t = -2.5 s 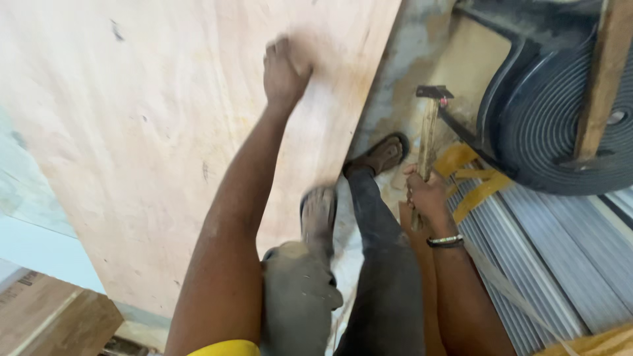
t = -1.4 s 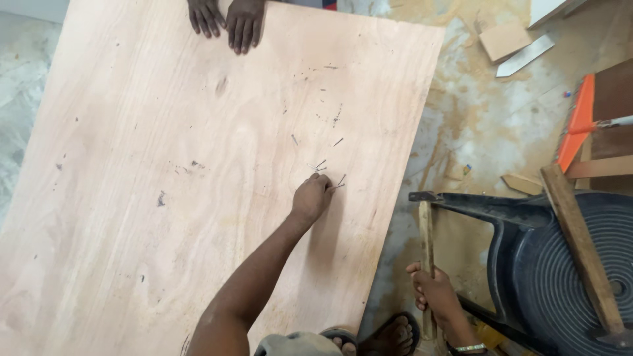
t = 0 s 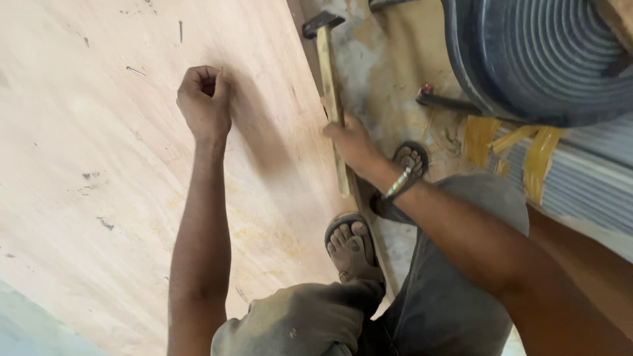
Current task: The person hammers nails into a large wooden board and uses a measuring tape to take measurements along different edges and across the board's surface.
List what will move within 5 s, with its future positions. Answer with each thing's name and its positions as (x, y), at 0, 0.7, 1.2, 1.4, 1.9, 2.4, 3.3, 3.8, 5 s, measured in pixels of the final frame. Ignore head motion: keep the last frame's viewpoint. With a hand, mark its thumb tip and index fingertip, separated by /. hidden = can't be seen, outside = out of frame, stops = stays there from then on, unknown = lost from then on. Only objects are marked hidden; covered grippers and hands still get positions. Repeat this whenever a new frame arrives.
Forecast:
wooden-handled hammer: (331, 94) (385, 77) (359, 82) (320, 87) (372, 76) (408, 72) (369, 57) (367, 58) (366, 78)
small steel nail: (220, 72) (295, 48) (275, 55) (245, 71) hidden hidden (306, 45) hidden hidden
left hand: (220, 71)/(218, 75) (291, 46)/(291, 42) (270, 52)/(270, 47) (243, 78)/(240, 68) (318, 44)/(318, 29) (322, 43)/(319, 30) (303, 48)/(299, 42) (320, 47)/(236, 19) (328, 61)/(257, 36)
right hand: (324, 129)/(322, 104) (379, 114)/(365, 100) (366, 126)/(349, 110) (340, 135)/(323, 116) (383, 123)/(387, 98) (404, 105)/(409, 89) (370, 108)/(371, 89) (381, 113)/(374, 92) (382, 116)/(386, 110)

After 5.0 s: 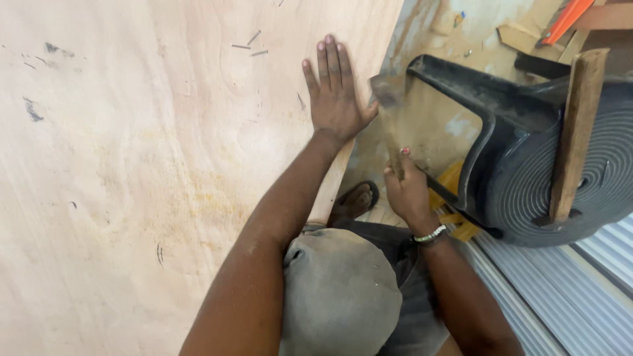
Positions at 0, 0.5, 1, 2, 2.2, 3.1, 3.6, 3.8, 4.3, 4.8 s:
wooden-handled hammer: (392, 133) (434, 208) (385, 131) (425, 152) (409, 115) (432, 148) (425, 149) (422, 150) (424, 142) (428, 158)
left hand: (374, 103)/(336, 47) (378, 99)/(336, 42) (367, 153)/(336, 100) (362, 151)/(342, 105) (353, 177)/(365, 152) (340, 174)/(345, 154) (352, 134)/(362, 94) (366, 103)/(370, 82) (302, 110)/(299, 103) (378, 18)/(381, 16)
right hand: (388, 169)/(392, 165) (391, 186)/(391, 182) (386, 158)/(392, 156) (417, 179)/(405, 171) (403, 158)/(393, 168) (433, 157)/(410, 169) (426, 162)/(407, 176) (426, 157)/(405, 172) (427, 151)/(406, 164) (430, 169)/(409, 181)

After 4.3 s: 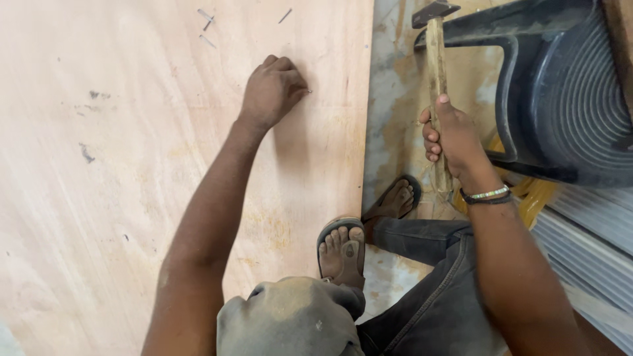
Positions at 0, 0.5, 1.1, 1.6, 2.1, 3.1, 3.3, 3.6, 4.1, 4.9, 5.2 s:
wooden-handled hammer: (438, 87) (450, 107) (450, 104) (438, 96) (428, 21) (449, 2) (439, 45) (434, 44) outside outside outside
left hand: (304, 93)/(300, 88) outside outside outside outside unknown
right hand: (444, 94)/(426, 120) (455, 117)/(437, 140) (452, 119)/(437, 142) (440, 111)/(428, 129) (429, 69)/(437, 47) (441, 50)/(443, 30) (435, 97)/(434, 86) (431, 101)/(431, 90) (424, 40)/(426, 32) (406, 18)/(406, 20) (398, 21)/(397, 19)

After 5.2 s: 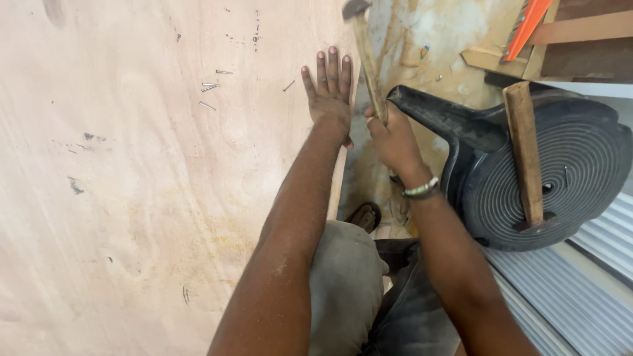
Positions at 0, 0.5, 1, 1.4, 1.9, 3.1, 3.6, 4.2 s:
wooden-handled hammer: (370, 74) (429, 81) (385, 76) (397, 77) (450, 53) (408, 41) (420, 33) (413, 26)
small steel nail: (289, 86) (289, 86) (289, 86) (289, 86) (289, 86) (289, 86) (289, 86) (287, 70)
left hand: (347, 148)/(344, 56) (345, 149)/(343, 56) (345, 148)/(343, 56) (349, 143)/(342, 55) (348, 147)/(342, 60) (345, 148)/(338, 60) (286, 98)/(272, 83) (292, 73)/(288, 72)
right hand: (374, 122)/(374, 118) (383, 128)/(381, 123) (392, 114)/(390, 114) (396, 110)/(399, 109) (412, 103)/(410, 100) (391, 86)/(384, 84) (398, 69)/(393, 65) (391, 68)/(386, 64)

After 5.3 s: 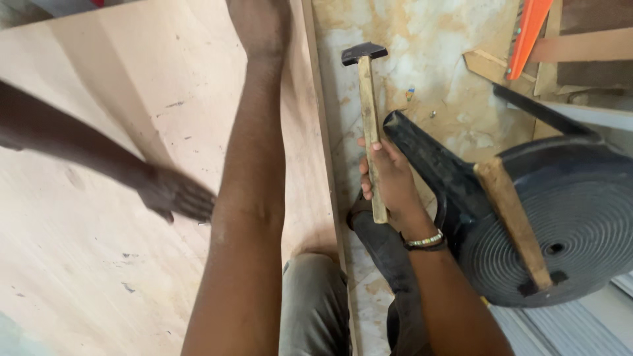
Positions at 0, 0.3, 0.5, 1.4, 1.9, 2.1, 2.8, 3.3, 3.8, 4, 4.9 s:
wooden-handled hammer: (370, 124) (436, 81) (344, 117) (364, 120) (369, 134) (366, 131) (360, 60) (343, 49) (337, 59) (353, 48) (341, 51)
small steel nail: hidden hidden hidden (294, 42) (293, 23) (293, 14) outside outside stops
left hand: outside/(272, 1) outside outside (289, 45)/(293, 34) (294, 33)/(294, 38) unknown
right hand: (374, 144)/(361, 143) (407, 109)/(398, 103) (337, 140)/(342, 140) (357, 157)/(354, 147) (363, 171)/(362, 161) (363, 170)/(359, 158) (356, 126)/(357, 104) (343, 111)/(349, 77) (346, 116)/(352, 89) (348, 113)/(349, 87) (350, 104)/(355, 110)

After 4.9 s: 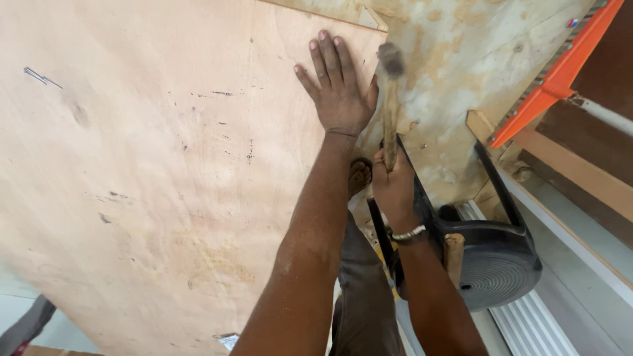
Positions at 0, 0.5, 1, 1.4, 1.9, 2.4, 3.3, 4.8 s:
wooden-handled hammer: (390, 114) (437, 143) (397, 152) (396, 122) (381, 112) (440, 112) (392, 116) outside
left hand: (373, 71)/(333, 39) (374, 73)/(334, 39) (374, 79)/(336, 43) (382, 86)/(330, 46) (370, 148)/(332, 71) (370, 147)/(332, 71) (367, 147)/(331, 71) outside
right hand: (380, 162)/(381, 165) (393, 168)/(390, 168) (380, 177)/(379, 173) (382, 178)/(380, 170) (378, 163)/(378, 159) (395, 164)/(392, 162) (380, 159)/(378, 156) unknown

